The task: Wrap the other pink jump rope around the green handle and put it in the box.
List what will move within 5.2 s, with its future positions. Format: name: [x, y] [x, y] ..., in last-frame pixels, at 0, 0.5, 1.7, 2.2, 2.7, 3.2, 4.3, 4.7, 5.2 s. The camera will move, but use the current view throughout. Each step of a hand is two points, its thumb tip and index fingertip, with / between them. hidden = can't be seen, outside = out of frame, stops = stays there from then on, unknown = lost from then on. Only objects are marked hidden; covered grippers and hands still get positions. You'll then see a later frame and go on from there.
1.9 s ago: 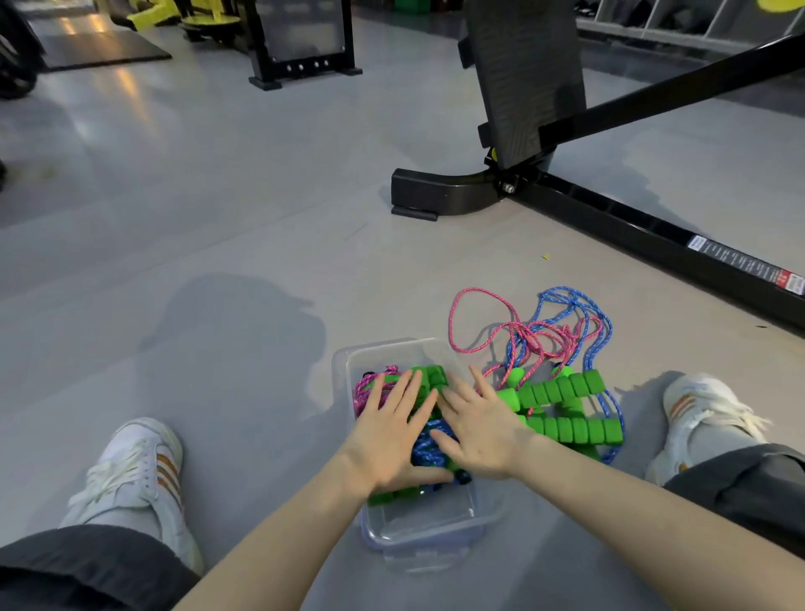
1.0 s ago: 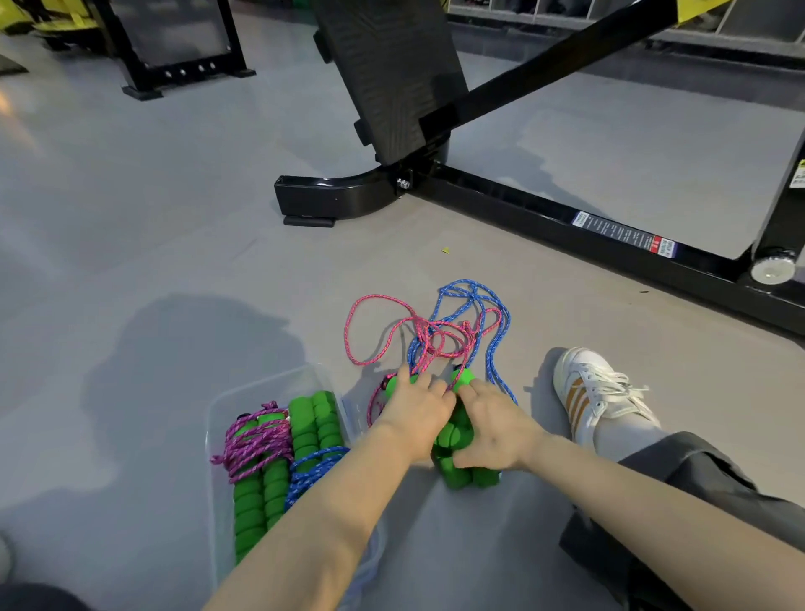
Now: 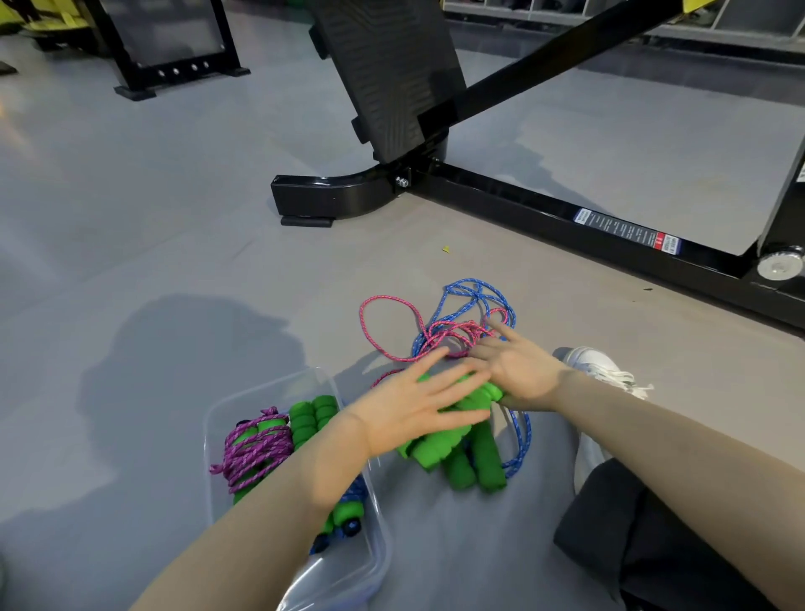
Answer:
pink jump rope with green handles: [458, 416] [461, 411] [460, 418] [463, 417] [456, 391] [315, 319] [231, 323] [177, 238] outside
left hand: [411, 409]/[476, 400] [432, 448]/[469, 402] [450, 436]/[448, 405] [444, 438]/[461, 399] [403, 442]/[446, 398] [265, 371]/[318, 319] [167, 364]/[237, 335] [106, 282]/[174, 257] outside
right hand: [509, 406]/[477, 381] [500, 431]/[457, 370] [479, 423]/[464, 387] [491, 432]/[460, 393] [478, 407]/[449, 357] [359, 336]/[323, 266] [315, 344]/[278, 225] [305, 311]/[289, 309] [323, 126]/[322, 149]

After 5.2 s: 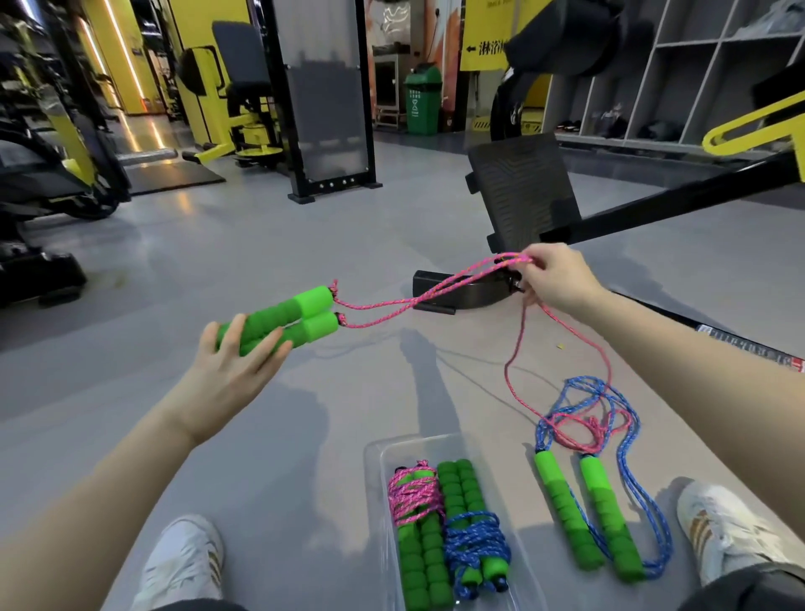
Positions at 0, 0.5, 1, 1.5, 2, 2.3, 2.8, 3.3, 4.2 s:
pink jump rope with green handles: [287, 322] [308, 270] [401, 262] [259, 286] [317, 229] [343, 239] [429, 274] [368, 293] [444, 290]
left hand: [231, 363]/[277, 331] [261, 308]/[298, 285] [353, 297]/[383, 275] [215, 331]/[248, 299] [271, 287]/[303, 242] [292, 294]/[330, 252] [367, 312]/[413, 287] [326, 321]/[355, 306] [386, 325]/[422, 301]
right hand: [524, 262]/[518, 276] [525, 245]/[503, 229] [426, 351]/[418, 356] [519, 279]/[512, 304] [749, 9]/[706, 10] [530, 318]/[521, 320] [458, 308]/[453, 303] [429, 342]/[452, 357] [476, 295]/[482, 313]

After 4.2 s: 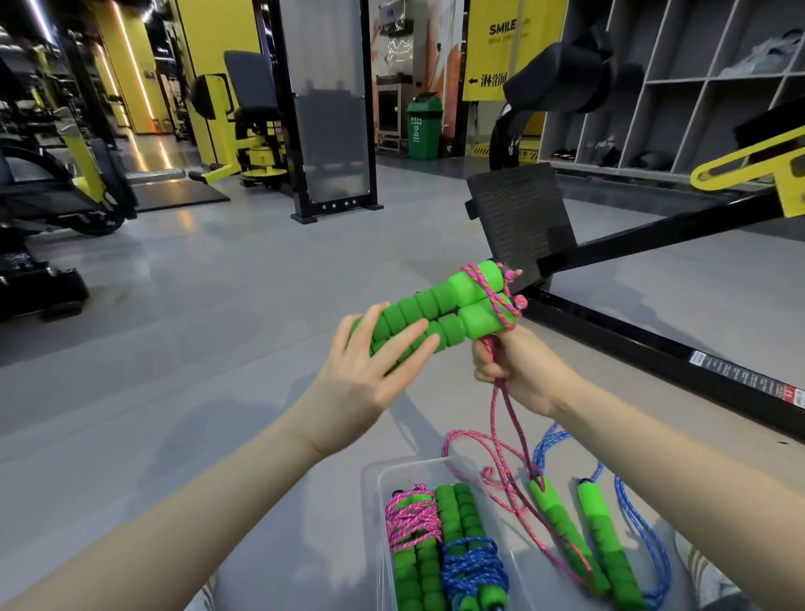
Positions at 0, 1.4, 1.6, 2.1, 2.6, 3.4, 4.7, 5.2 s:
pink jump rope with green handles: [443, 315] [487, 369] [450, 321] [383, 304] [384, 314] [494, 354] [424, 359] [515, 374]
left hand: [387, 348]/[422, 326] [427, 393]/[464, 379] [393, 351]/[430, 330] [338, 330]/[367, 314] [342, 340]/[373, 320] [439, 376]/[472, 362] [378, 373]/[408, 364] [453, 392]/[491, 379]
right hand: [474, 320]/[479, 337] [496, 306]/[508, 337] [478, 329]/[500, 347] [450, 337]/[446, 368] [468, 305]/[477, 321] [496, 322]/[506, 359] [471, 335]/[500, 351] unknown

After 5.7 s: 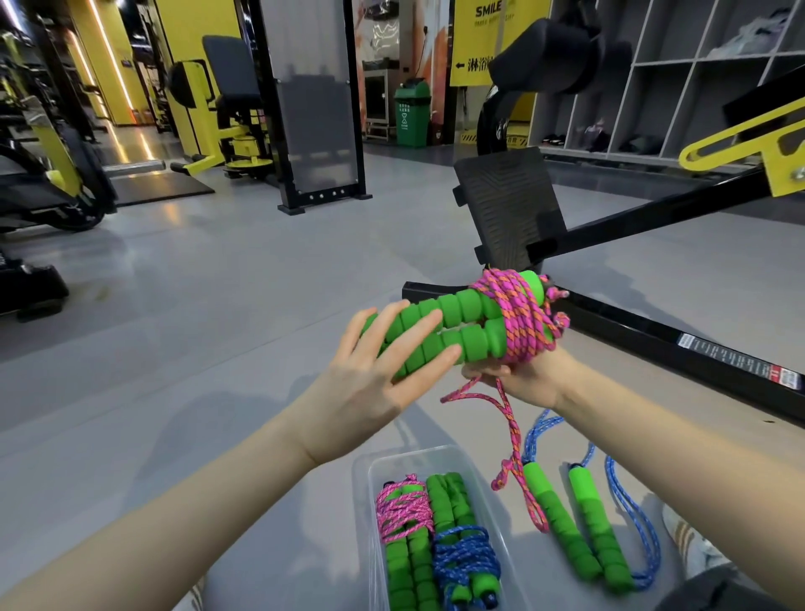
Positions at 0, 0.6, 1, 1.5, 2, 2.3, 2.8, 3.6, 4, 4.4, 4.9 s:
pink jump rope with green handles: [465, 325] [405, 311] [393, 317] [365, 317] [340, 301] [341, 297] [330, 286] [293, 302] [351, 333] [429, 391] [461, 326]
left hand: [396, 349]/[443, 334] [348, 336]/[389, 318] [344, 336]/[377, 326] [321, 342]/[354, 326] [296, 332]/[329, 311] [302, 323]/[332, 307] [290, 315]/[320, 299] [250, 337]/[284, 307] [297, 358]/[343, 338] [376, 389]/[414, 392] [395, 332]/[438, 328]
right hand: [475, 336]/[482, 338] [445, 348]/[433, 366] [441, 387]/[431, 376] [436, 380]/[423, 363] [452, 316]/[453, 327] [455, 309]/[460, 334] [436, 363]/[441, 344] [437, 390]/[473, 421] [434, 360]/[421, 366] [491, 262]/[451, 243] [497, 352]/[481, 355]

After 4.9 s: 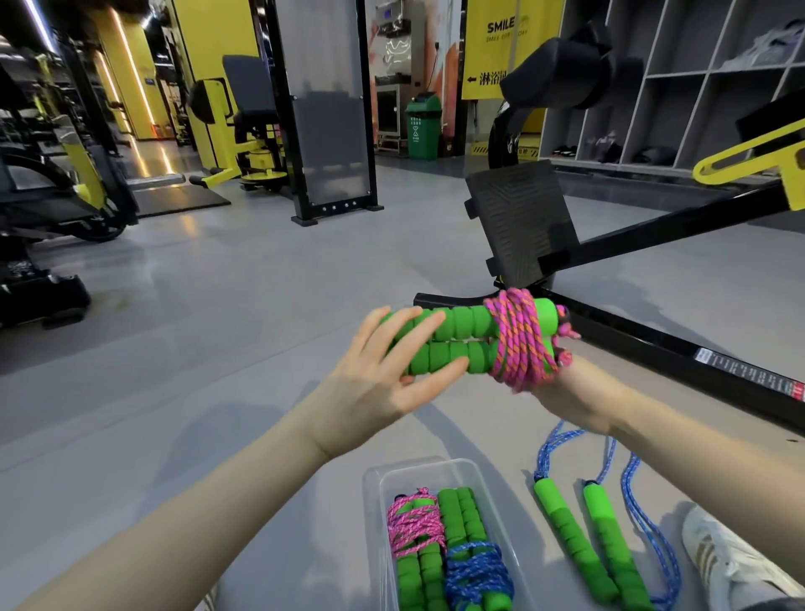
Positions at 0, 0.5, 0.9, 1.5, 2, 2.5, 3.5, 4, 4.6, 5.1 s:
pink jump rope with green handles: [475, 340] [430, 319] [435, 324] [405, 333] [434, 327] [445, 328] [469, 334] [448, 343] [456, 427] [452, 430]
left hand: [410, 346]/[452, 343] [370, 356]/[413, 326] [377, 354]/[422, 325] [357, 364]/[396, 336] [398, 360]/[427, 338] [411, 359]/[432, 346] [435, 368]/[456, 357] [410, 379]/[434, 360] [409, 439]/[428, 432] [409, 441]/[422, 435]
right hand: [511, 367]/[495, 370] [481, 362]/[478, 354] [481, 371]/[477, 349] [467, 384]/[466, 380] [454, 361]/[461, 346] [470, 331]/[472, 331] [504, 312]/[510, 305] [470, 370]/[462, 319] [501, 461]/[461, 440] [483, 457]/[459, 397]

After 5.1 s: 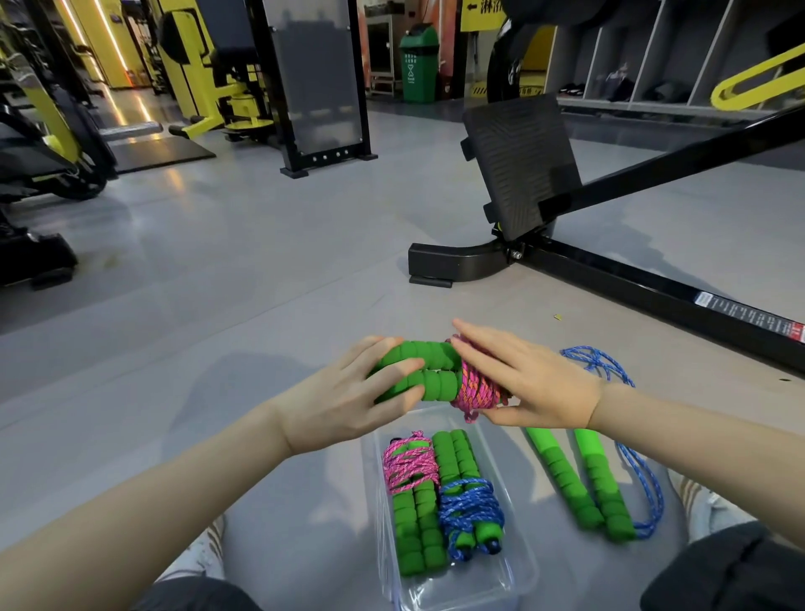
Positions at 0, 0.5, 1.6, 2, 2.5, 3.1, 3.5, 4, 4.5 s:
pink jump rope with green handles: [443, 373] [465, 332] [412, 292] [426, 301] [434, 290] [427, 288] [448, 360] [438, 408] [441, 398]
left hand: [398, 385]/[412, 378] [403, 353]/[423, 342] [366, 327]/[387, 314] [392, 328]/[414, 326] [412, 325]/[428, 318] [405, 321]/[419, 312] [395, 396]/[409, 370] [384, 441]/[415, 404] [406, 429]/[419, 404]
right hand: [474, 398]/[450, 340] [508, 270]/[466, 301] [469, 305]/[463, 304] [438, 314]/[431, 303] [457, 284]/[479, 294] [445, 298]/[463, 234] [454, 371]/[454, 348] [429, 435]/[462, 386] [448, 420]/[466, 406]

